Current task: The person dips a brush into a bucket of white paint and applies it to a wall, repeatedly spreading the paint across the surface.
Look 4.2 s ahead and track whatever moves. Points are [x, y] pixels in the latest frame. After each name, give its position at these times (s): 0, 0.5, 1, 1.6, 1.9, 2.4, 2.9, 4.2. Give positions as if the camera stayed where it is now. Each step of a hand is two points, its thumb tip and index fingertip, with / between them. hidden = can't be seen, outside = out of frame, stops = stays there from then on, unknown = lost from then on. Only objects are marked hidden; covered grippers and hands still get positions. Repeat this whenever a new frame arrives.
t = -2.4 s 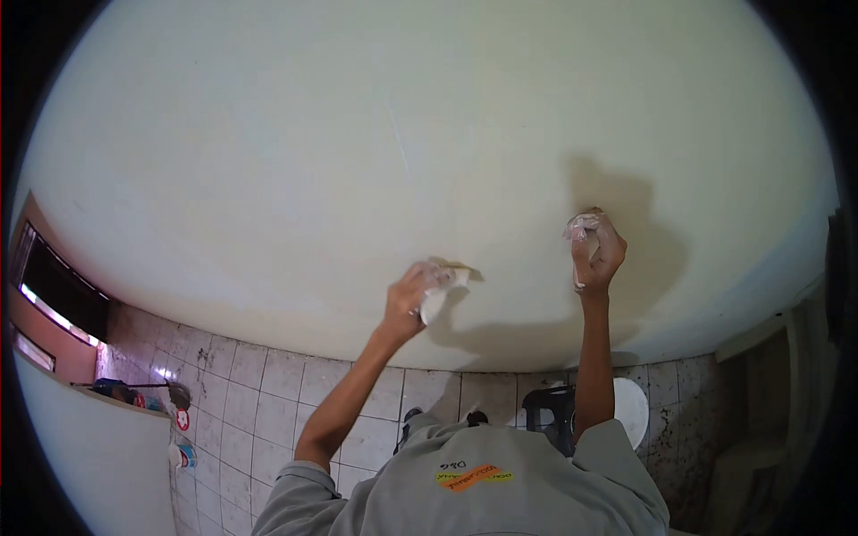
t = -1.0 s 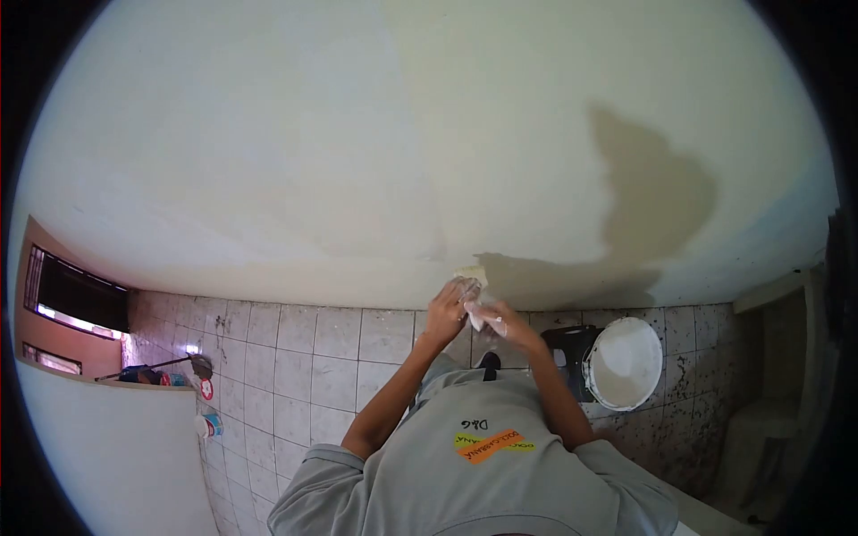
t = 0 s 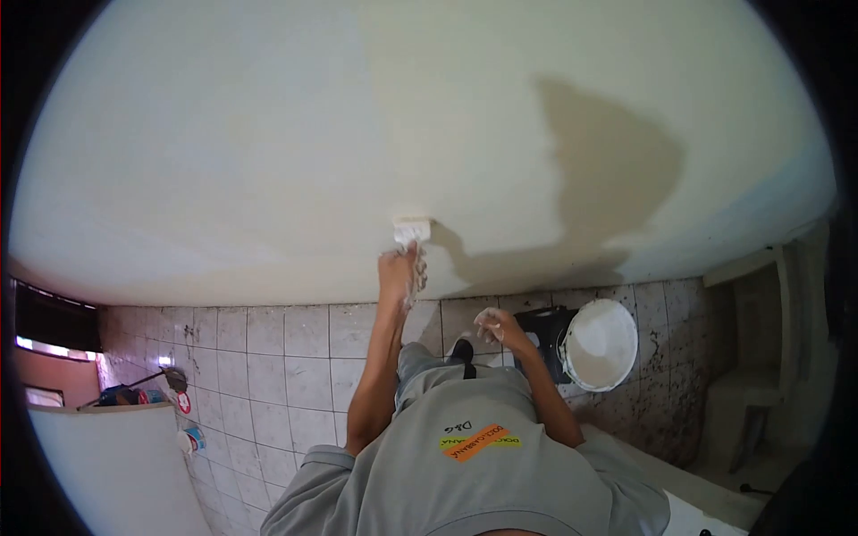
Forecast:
white paint-covered paintbrush: [412, 244] [305, 33] [416, 272] outside [396, 191] [418, 248] outside [392, 472]
left hand: [415, 240]/[423, 255] [309, 15]/[339, 36] [419, 272]/[422, 284] outside/[359, 2] [398, 195]/[408, 205] [418, 240]/[427, 253] outside [393, 456]/[403, 454]
right hand: [479, 321]/[478, 325] [470, 327]/[470, 332] [485, 316]/[482, 322] [487, 312]/[485, 319] [500, 315]/[496, 322] [508, 314]/[502, 319] [498, 318]/[493, 322] [397, 498]/[395, 488]

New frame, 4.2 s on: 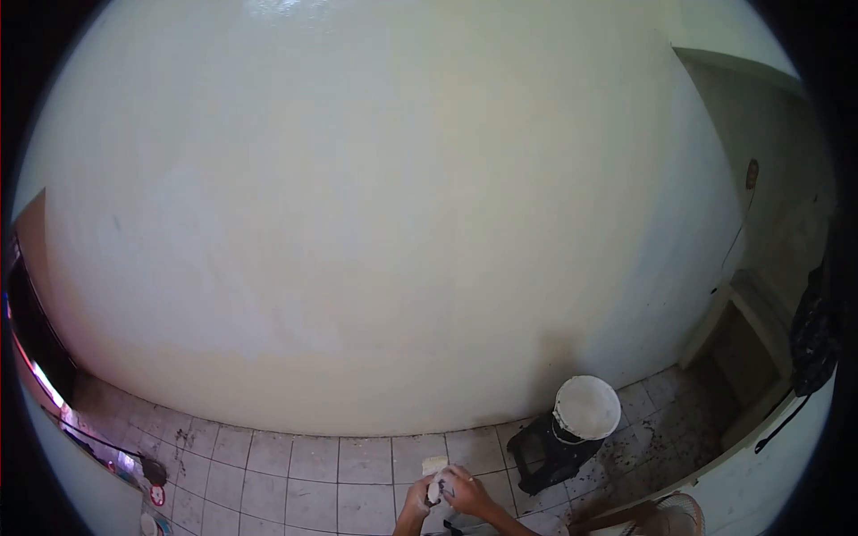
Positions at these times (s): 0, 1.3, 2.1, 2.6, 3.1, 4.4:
white paint-covered paintbrush: [434, 478] [427, 456] [459, 332] [447, 171] hidden hidden
left hand: [431, 476]/[440, 475] [357, 485]/[353, 484] outside [404, 404]/[402, 402] [377, 374]/[376, 375] [394, 373]/[394, 368]
right hand: [443, 491]/[442, 476] [437, 457]/[429, 451] [472, 336]/[460, 329] [450, 172]/[452, 162] outside [406, 9]/[408, 9]

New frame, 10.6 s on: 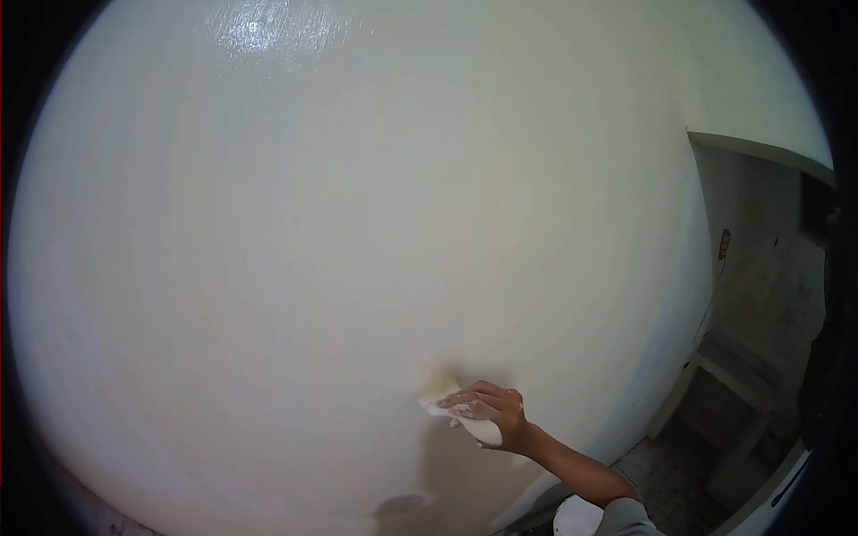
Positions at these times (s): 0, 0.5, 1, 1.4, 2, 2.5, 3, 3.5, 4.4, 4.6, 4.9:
white paint-covered paintbrush: hidden hidden [445, 441] [445, 489] [444, 534] outside outside outside [631, 525] [630, 510] [618, 504]

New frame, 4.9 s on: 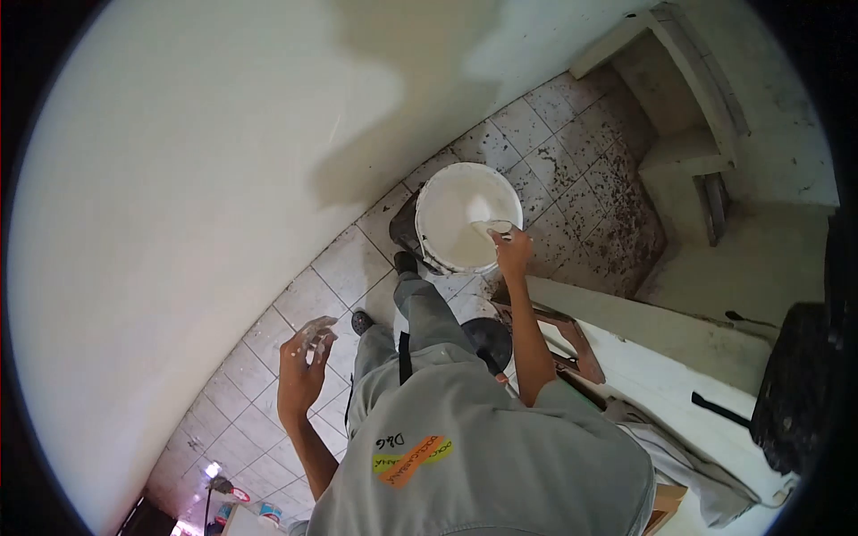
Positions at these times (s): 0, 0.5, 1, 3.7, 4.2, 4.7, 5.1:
white paint-covered paintbrush: [496, 232] [464, 219] [475, 225] hidden hidden [491, 239] [499, 236]
left hand: [331, 339]/[331, 325] [336, 300]/[337, 285] [318, 307]/[321, 291] unknown
right hand: [491, 233]/[499, 228] [462, 218]/[466, 215] [469, 224]/[472, 229] unknown

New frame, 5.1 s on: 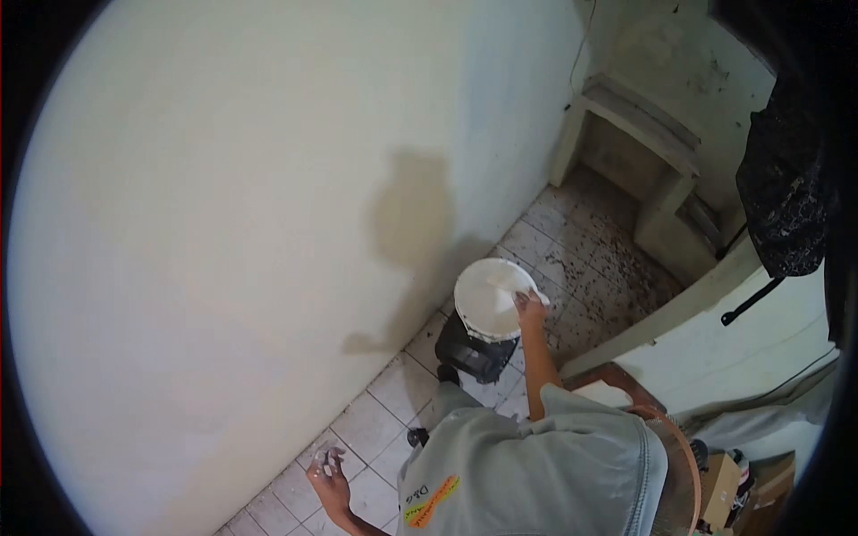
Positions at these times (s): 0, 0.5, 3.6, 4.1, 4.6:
white paint-covered paintbrush: [521, 292] [528, 287] outside outside outside
left hand: [333, 452]/[335, 450] [337, 434]/[338, 429] [419, 195]/[422, 189] outside outside
right hand: [531, 290]/[527, 289] [537, 285]/[534, 284] outside outside outside

